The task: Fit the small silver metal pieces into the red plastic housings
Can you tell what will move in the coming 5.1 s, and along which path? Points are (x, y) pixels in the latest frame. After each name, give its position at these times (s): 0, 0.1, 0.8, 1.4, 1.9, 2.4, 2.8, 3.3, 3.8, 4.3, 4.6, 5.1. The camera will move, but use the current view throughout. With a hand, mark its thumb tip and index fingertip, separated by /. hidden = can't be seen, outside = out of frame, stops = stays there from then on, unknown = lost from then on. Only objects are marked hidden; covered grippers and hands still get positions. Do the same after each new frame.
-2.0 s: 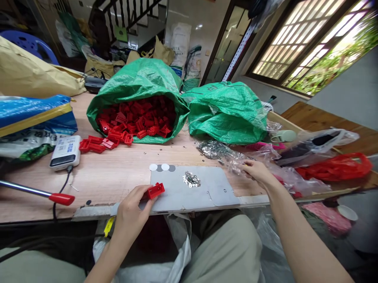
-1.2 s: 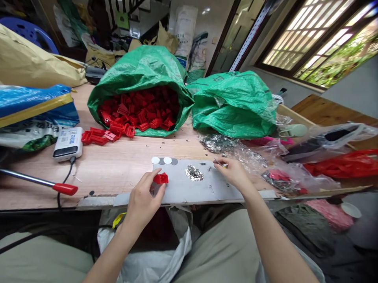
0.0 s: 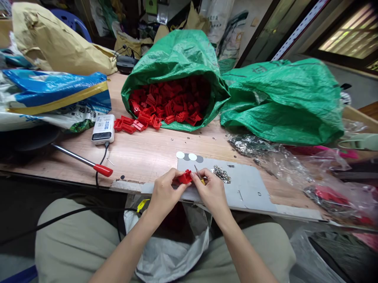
red plastic housing: (185, 178) (185, 178) (194, 195) (189, 187) (186, 183) (186, 183) (184, 184) (185, 182) stops
small yellow-handled screwdriver: (201, 178) (201, 175) (210, 188) (234, 191) (233, 182) (202, 180) (199, 180) (204, 185) (204, 184) (202, 185) (202, 184) (200, 183)
left hand: (188, 182)/(185, 178) (188, 182)/(186, 179) (192, 198)/(198, 194) (187, 193)/(188, 184) (186, 188)/(187, 178) (186, 187)/(188, 179) (184, 187)/(188, 180) (186, 187)/(187, 179) stops
right hand: (191, 173)/(194, 180) (189, 173)/(193, 178) (201, 187)/(202, 196) (221, 186)/(218, 187) (224, 179)/(223, 181) (193, 179)/(197, 187) (189, 182)/(195, 185) (199, 184)/(196, 185) (198, 183)/(195, 185) (197, 183)/(195, 188) (196, 183)/(193, 186) (198, 182)/(190, 185)

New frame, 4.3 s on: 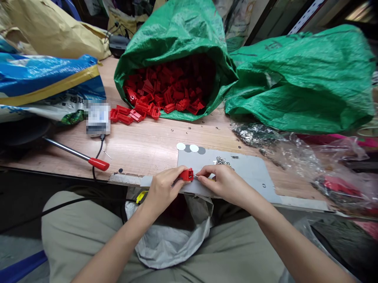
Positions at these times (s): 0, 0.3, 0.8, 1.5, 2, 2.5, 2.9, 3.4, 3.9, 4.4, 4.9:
red plastic housing: (187, 175) (187, 174) (187, 174) (187, 175) (187, 175) (188, 175) (187, 175) (181, 182) (173, 186) hidden hidden
small yellow-handled screwdriver: (204, 178) (204, 177) (202, 175) (202, 176) (201, 175) (200, 175) (202, 176) (197, 197) (192, 187) (160, 117) (195, 187)
left hand: (186, 179)/(190, 172) (188, 179)/(190, 173) (187, 179)/(189, 172) (186, 179)/(189, 173) (185, 179)/(190, 173) (184, 179)/(190, 171) (186, 178)/(191, 170) (173, 178)/(180, 183) (166, 183)/(169, 192) (189, 227)/(188, 206) (175, 176)/(170, 159)
right hand: (199, 176)/(196, 181) (198, 176)/(195, 179) (199, 175)/(191, 178) (198, 176)/(189, 177) (197, 176)/(189, 179) (198, 174)/(188, 176) (197, 175)/(189, 179) (196, 198)/(187, 176) (192, 184)/(181, 173) (157, 121)/(155, 114) (188, 185)/(179, 182)

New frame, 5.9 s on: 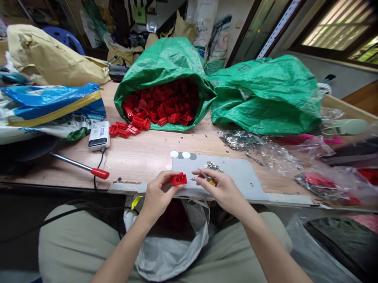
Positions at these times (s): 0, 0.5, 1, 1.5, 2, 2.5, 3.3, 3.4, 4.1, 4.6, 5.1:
small yellow-handled screwdriver: (207, 179) (193, 179) (192, 176) (189, 175) (193, 179) (188, 174) (187, 180) (187, 178) (215, 174) (214, 173) (211, 172)
left hand: (181, 185)/(179, 174) (181, 186)/(182, 176) (181, 188)/(182, 179) (180, 185)/(176, 175) (181, 186)/(181, 177) (181, 187)/(177, 174) (180, 193)/(175, 180) (179, 190)/(175, 178) stops
right hand: (198, 176)/(194, 173) (185, 178)/(182, 173) (182, 180)/(183, 174) (182, 177)/(185, 185) (183, 179)/(187, 188) (183, 177)/(188, 187) (182, 184)/(181, 192) (182, 184)/(180, 188) (210, 173)/(206, 174) (210, 176)/(208, 177) (206, 175)/(206, 177)

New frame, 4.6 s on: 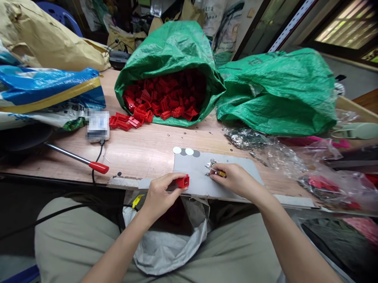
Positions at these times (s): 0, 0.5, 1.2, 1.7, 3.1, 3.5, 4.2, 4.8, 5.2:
small yellow-handled screwdriver: (218, 172) (216, 170) (197, 174) (197, 175) (201, 180) (200, 176) (196, 176) (198, 174) (201, 181)
right hand: (214, 175)/(212, 176) (210, 173)/(209, 176) (188, 178)/(193, 183) (187, 177)/(192, 182) (195, 180)/(191, 185) (191, 177)/(192, 182) (190, 179)/(193, 183) (190, 176)/(190, 178) (195, 181)/(189, 184)

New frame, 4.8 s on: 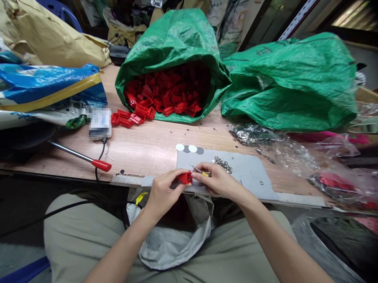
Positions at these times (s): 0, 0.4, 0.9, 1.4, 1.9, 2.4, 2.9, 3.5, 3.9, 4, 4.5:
red plastic housing: (185, 178) (186, 177) (186, 177) (186, 178) (187, 177) (186, 177) (187, 177) (187, 177) (182, 179) (184, 184) (180, 192)
small yellow-handled screwdriver: (201, 172) (205, 179) (204, 178) (207, 180) (205, 178) (203, 177) (204, 177) (200, 180) (209, 196) (207, 200) (196, 203)
left hand: (188, 182)/(190, 173) (188, 182)/(189, 172) (189, 182)/(189, 173) (189, 181)/(191, 174) (188, 182)/(191, 175) (189, 182)/(191, 174) (187, 181)/(192, 172) (187, 181)/(191, 172) (176, 172)/(181, 172) (177, 176)/(184, 178) (175, 183)/(179, 187)
right hand: (194, 174)/(194, 176) (199, 179)/(192, 182) (198, 178)/(192, 182) (199, 179)/(191, 182) (199, 177)/(192, 182) (198, 178)/(193, 182) (198, 177)/(194, 183) (198, 178)/(197, 186) (202, 194)/(193, 176) (199, 199)/(189, 180) (198, 200)/(183, 187)

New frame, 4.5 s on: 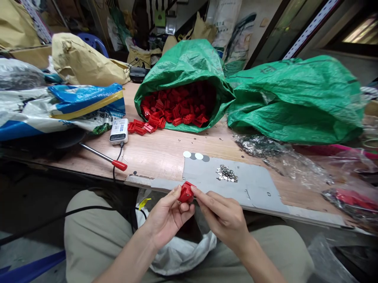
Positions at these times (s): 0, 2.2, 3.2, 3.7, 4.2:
red plastic housing: hidden hidden (187, 193) (192, 198) (185, 185)
small yellow-handled screwdriver: (201, 203) hidden (208, 201) (250, 188) (322, 178)
clear plastic bag of metal pieces: (269, 153) (269, 153) (269, 153) (269, 153) (278, 156)
left hand: (182, 185)/(186, 189) (165, 182)/(165, 170) (188, 196)/(190, 182) (194, 193)/(192, 188) (194, 191)/(186, 181)

